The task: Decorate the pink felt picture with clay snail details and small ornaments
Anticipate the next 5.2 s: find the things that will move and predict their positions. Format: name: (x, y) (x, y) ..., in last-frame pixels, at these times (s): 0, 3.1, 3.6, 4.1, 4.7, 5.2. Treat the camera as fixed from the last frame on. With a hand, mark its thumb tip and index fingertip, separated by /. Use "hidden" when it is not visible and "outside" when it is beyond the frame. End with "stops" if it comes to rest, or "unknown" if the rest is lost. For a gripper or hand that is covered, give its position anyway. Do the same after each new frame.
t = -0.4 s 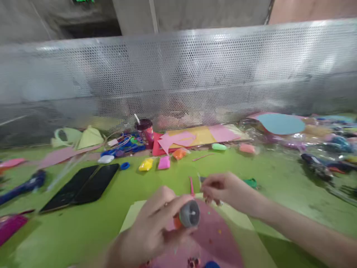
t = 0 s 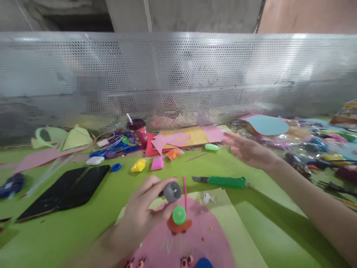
small round gray container: (172, 191) (156, 179) stops
small white plastic piece: (208, 198) hidden hidden (192, 176) (192, 178) (193, 180)
left hand: (169, 198)/(174, 184) (137, 179)/(137, 173) (106, 182)/(105, 183) (118, 191)/(112, 194) (141, 182)/(138, 187) (142, 187)/(145, 190)

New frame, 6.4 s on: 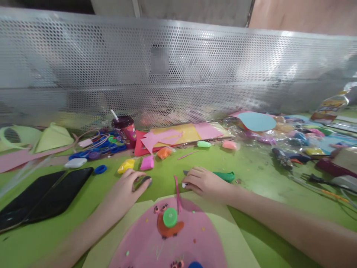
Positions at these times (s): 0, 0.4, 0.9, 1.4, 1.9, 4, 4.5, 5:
small white plastic piece: (184, 185) (185, 184) (185, 183) (183, 182) (184, 181) (181, 181) (178, 193) (173, 244)
left hand: (149, 178)/(146, 177) (148, 179)/(145, 182) (147, 176)/(147, 178) (138, 174)/(145, 176) (141, 176)/(146, 179) unknown
right hand: (186, 186)/(184, 184) (186, 185)/(184, 184) (186, 184)/(183, 183) (186, 182)/(183, 182) (186, 182)/(184, 182) (190, 179)/(183, 180) (191, 193)/(181, 190) (190, 241)/(181, 233)

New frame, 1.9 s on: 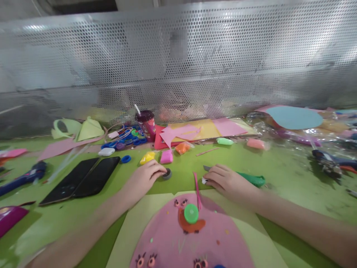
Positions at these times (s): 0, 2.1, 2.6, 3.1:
small white plastic piece: (204, 180) (202, 180) (202, 193) (201, 248)
right hand: (207, 181)/(204, 181) (213, 180)/(204, 179) (217, 195)/(204, 190) (221, 249)/(207, 237)

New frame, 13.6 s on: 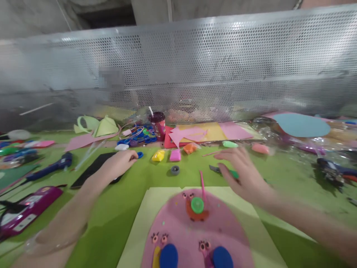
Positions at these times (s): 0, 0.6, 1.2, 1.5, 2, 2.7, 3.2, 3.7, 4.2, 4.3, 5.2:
tiny dark clay bit: hidden hidden hidden (191, 193) (197, 196) (196, 189) (175, 165) (179, 169) (181, 175) stops
left hand: (136, 159)/(139, 160) (166, 169)/(167, 171) (174, 171)/(172, 175) (193, 196)/(186, 200) (197, 195)/(195, 203) (194, 187)/(194, 192) (176, 164)/(175, 165) (179, 169)/(181, 168) (182, 176)/(183, 178) (183, 176)/(184, 180) (184, 179)/(187, 163)

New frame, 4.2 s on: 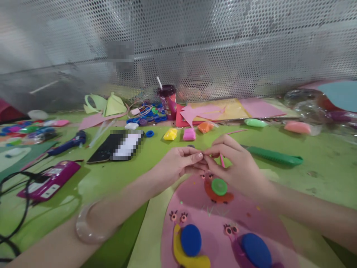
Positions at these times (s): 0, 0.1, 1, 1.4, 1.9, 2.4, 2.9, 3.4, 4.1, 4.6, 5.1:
tiny dark clay bit: (203, 154) (203, 154) (205, 157) (208, 158) (207, 158) (207, 159) (206, 160) (207, 159) (207, 157) (207, 160) (210, 163)
left hand: (204, 155)/(205, 158) (206, 155)/(207, 160) (207, 158)/(207, 142) (210, 159)/(211, 162) (210, 159)/(209, 162) (208, 158)/(205, 161) (208, 161)/(204, 166) (208, 158)/(205, 165) (207, 157)/(207, 160) (211, 159)/(207, 164) (215, 163)/(213, 167)
right hand: (208, 156)/(205, 158) (209, 157)/(204, 159) (210, 159)/(205, 160) (213, 161)/(209, 164) (216, 157)/(210, 163) (213, 161)/(212, 163) (211, 163)/(210, 165) (213, 162)/(210, 165) (214, 159)/(209, 160) (212, 166)/(209, 167) (226, 165)/(214, 167)

